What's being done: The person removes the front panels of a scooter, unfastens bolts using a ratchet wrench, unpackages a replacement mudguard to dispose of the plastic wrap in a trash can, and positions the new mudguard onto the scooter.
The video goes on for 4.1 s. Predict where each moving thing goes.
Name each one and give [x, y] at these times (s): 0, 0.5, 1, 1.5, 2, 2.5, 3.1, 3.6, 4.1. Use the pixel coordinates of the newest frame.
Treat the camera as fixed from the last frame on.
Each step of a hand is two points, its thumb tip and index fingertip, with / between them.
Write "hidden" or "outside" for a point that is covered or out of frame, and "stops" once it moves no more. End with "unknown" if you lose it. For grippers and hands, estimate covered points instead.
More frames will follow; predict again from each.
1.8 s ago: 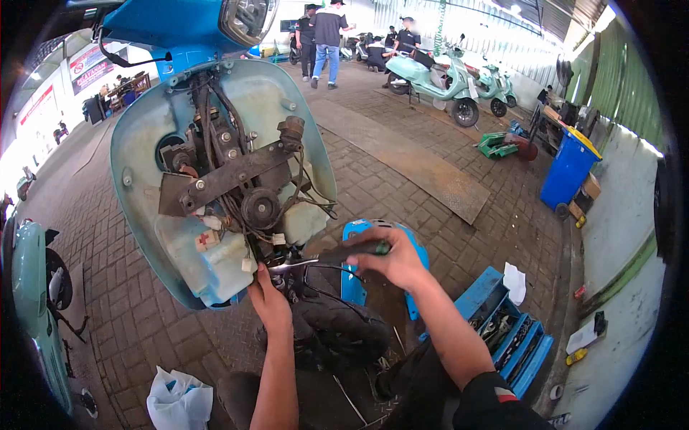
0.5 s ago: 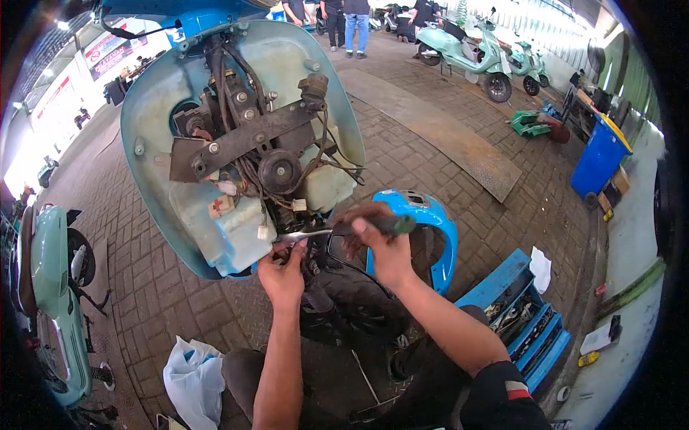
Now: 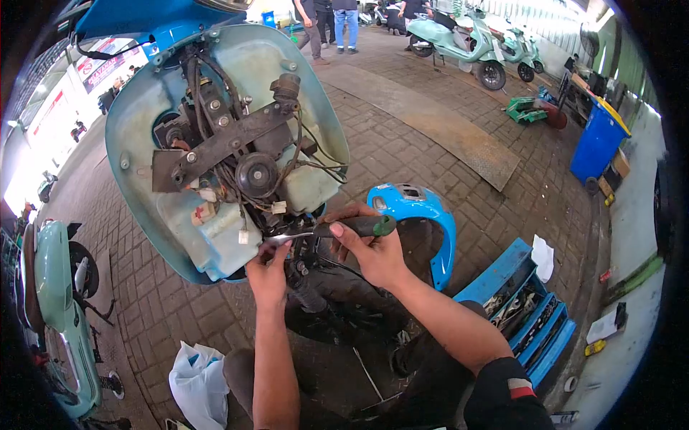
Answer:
ratchet wrench with black and green handle: [328, 230] [331, 229] [329, 229] [329, 228] [329, 228] [332, 226] [332, 223] [336, 216] [329, 226]
right hand: [335, 226]/[333, 223] [343, 223]/[338, 220] [341, 227]/[335, 222] [342, 226]/[336, 220] [342, 225]/[338, 218] [348, 222]/[338, 217] [351, 217]/[342, 211] [358, 207]/[345, 207] [347, 212]/[341, 212]

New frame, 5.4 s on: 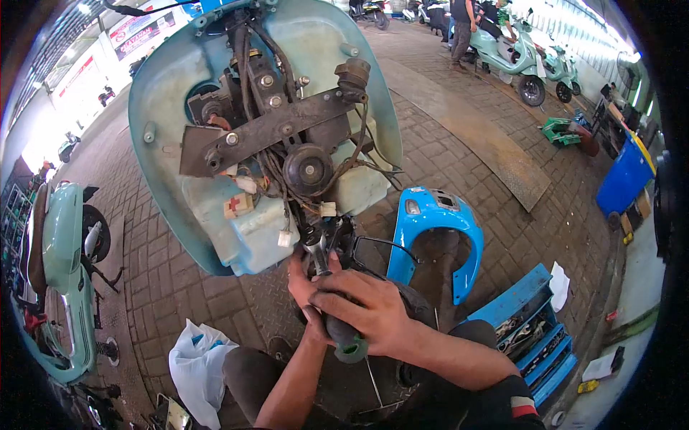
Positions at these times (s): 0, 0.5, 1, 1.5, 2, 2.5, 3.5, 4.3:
ratchet wrench with black and green handle: [329, 296] [353, 283] [376, 234] [364, 261] [354, 277] [337, 283] [372, 245] [358, 279]
left hand: [332, 258]/[303, 246] [328, 260]/[307, 249] [324, 249]/[300, 243] [326, 251]/[317, 246] [310, 258]/[306, 248] [308, 242]/[312, 243] [322, 249]/[317, 246] [319, 255]/[312, 244]
right hand: [322, 320]/[319, 301] [338, 295]/[345, 286] [406, 211]/[393, 222] [366, 261]/[370, 255] [329, 275]/[313, 247] [331, 256]/[324, 240] [339, 238]/[345, 237] [329, 268]/[333, 258]

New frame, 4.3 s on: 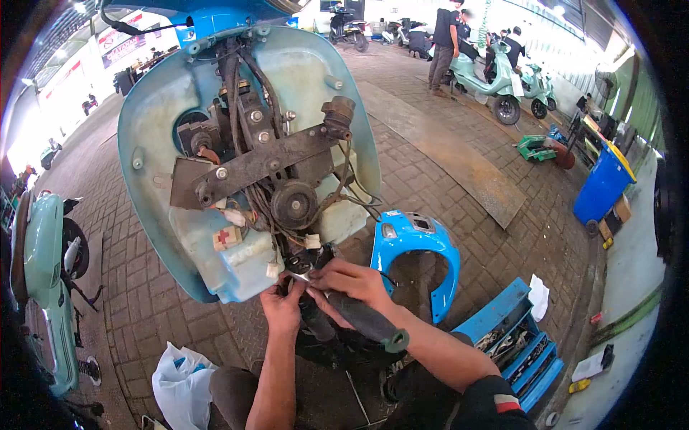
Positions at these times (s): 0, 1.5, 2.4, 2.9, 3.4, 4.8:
ratchet wrench with black and green handle: [342, 304] [354, 291] [354, 255] [350, 248] [345, 311] [320, 307]
small chrome socket: hidden [299, 291] [296, 284] [295, 279] [292, 303] [270, 290]
scooter front fork and wheel assembly: [332, 335] [332, 335] [332, 335] [332, 335] [340, 343] [313, 340]
left hand: [303, 282]/[296, 271] [315, 302]/[284, 270] [317, 304]/[284, 273] [319, 303]/[284, 272] [314, 306]/[274, 271] [302, 279]/[291, 267]
right hand: [316, 295]/[320, 287] [320, 286]/[325, 279] [348, 245]/[336, 246] [402, 222]/[396, 223] [363, 326]/[368, 310] [335, 329]/[345, 311]

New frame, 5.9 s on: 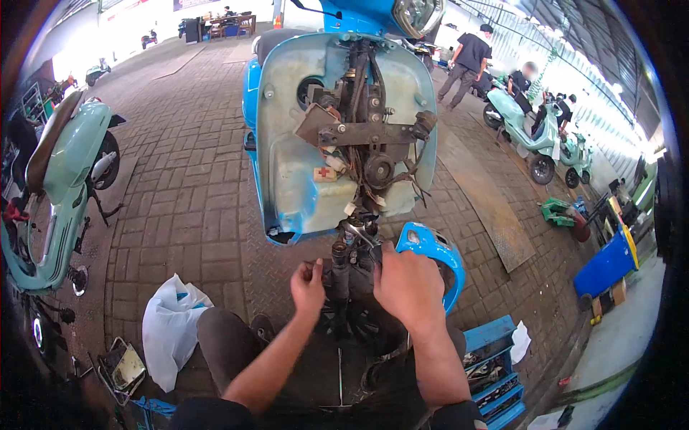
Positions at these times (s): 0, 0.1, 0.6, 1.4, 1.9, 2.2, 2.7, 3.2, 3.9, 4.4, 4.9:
ratchet wrench with black and green handle: [377, 249] [375, 248] [389, 239] [364, 266] [458, 330] [459, 353] [448, 298] [406, 276] [404, 273] [389, 293] [389, 308]
small chrome socket: [349, 236] [346, 236] [341, 233] [329, 233] [428, 291] [451, 317] [423, 258] [378, 237] [359, 245] [344, 252] [351, 274]
scooter front fork and wheel assembly: [353, 301] [351, 298] [356, 290] [347, 291] [364, 289] [362, 294] [353, 295] [351, 289] [360, 289] [395, 286] [395, 286]
left hand: [321, 261]/[320, 274] [323, 272]/[324, 273] [321, 274]/[328, 281] [290, 261]/[302, 273] [315, 236]/[310, 231] [321, 236]/[316, 231] [320, 233]/[309, 219] [322, 235]/[309, 220] [325, 231]/[312, 219] [358, 264]/[349, 237] [361, 285]/[360, 267]
right hand: [381, 265]/[392, 256] [380, 267]/[392, 258] [395, 254]/[396, 241] [369, 282]/[368, 273] [460, 344]/[460, 333] [456, 359]/[454, 352] [445, 317]/[451, 303] [406, 291]/[407, 277] [402, 295]/[410, 273] [401, 311]/[388, 295] [386, 329]/[379, 299]

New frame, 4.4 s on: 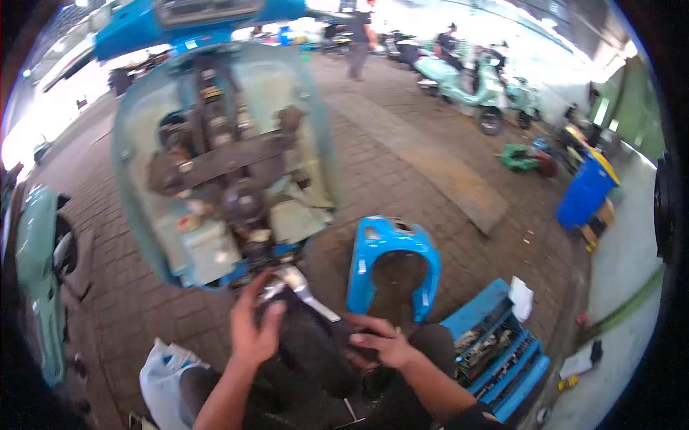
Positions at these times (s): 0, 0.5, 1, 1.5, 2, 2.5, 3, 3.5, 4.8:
ratchet wrench with black and green handle: [336, 320] [339, 337] [345, 350] [328, 344] [328, 293] [324, 295] [316, 293] [313, 292] [289, 293]
small chrome socket: [271, 290] [282, 315] [313, 330] [272, 300] [273, 268] [274, 269] [272, 269] [259, 273] [247, 286]
scooter front fork and wheel assembly: [307, 339] [307, 339] [307, 339] [307, 339] [269, 339] [278, 336] stops
left hand: [281, 304]/[266, 276] [295, 325]/[287, 305] [316, 330]/[325, 318] [280, 316]/[278, 295] [248, 288]/[244, 284] [236, 281]/[232, 279] [257, 287]/[241, 285] [232, 282]/[234, 276] [232, 279]/[231, 270]
right hand: [354, 338]/[337, 321] [344, 359]/[329, 327] [338, 343]/[322, 336] [349, 369]/[333, 351] [352, 320]/[339, 287] [346, 322]/[335, 292] [339, 323]/[326, 293] [342, 320]/[324, 291] [324, 325]/[302, 289]

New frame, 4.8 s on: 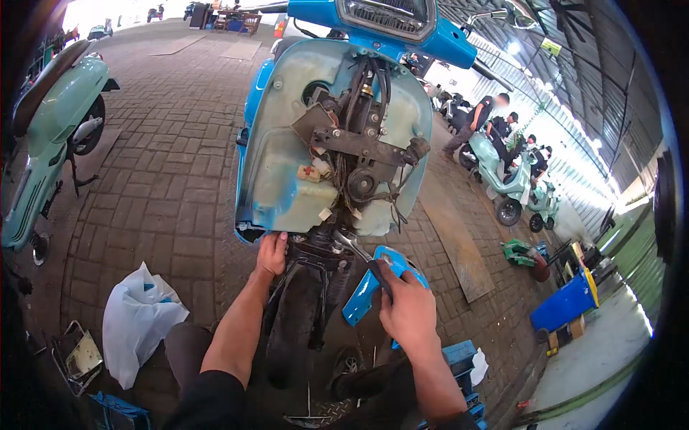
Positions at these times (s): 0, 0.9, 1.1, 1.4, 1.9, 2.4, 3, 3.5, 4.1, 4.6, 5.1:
ratchet wrench with black and green handle: [371, 263] [379, 262] [373, 265] [348, 263] [374, 261] [380, 264] [400, 274] [312, 399] [471, 361] hidden hidden
small chrome socket: [337, 246] [331, 244] [332, 244] [333, 244] [335, 244] hidden hidden hidden hidden [306, 336] [379, 318]
scooter front fork and wheel assembly: [301, 303] [303, 300] [303, 302] [298, 304] [295, 307] [293, 301] [327, 320] stops
left hand: [284, 240]/[284, 232] [287, 236]/[288, 237] [286, 239]/[285, 235] [284, 239]/[285, 233] [280, 239]/[281, 232] [274, 234]/[277, 237] [313, 309]/[300, 278] [296, 388]/[302, 380] [237, 349]/[239, 346] [317, 345]/[314, 330] [381, 331]/[384, 305]
right hand: [388, 296]/[384, 263] [400, 291]/[393, 257] [386, 296]/[382, 261] [345, 283]/[357, 260] [390, 296]/[386, 260] [388, 286]/[392, 262] [411, 300]/[407, 273] [308, 409]/[299, 384] [465, 363]/[486, 342] outside [446, 344]/[452, 334]

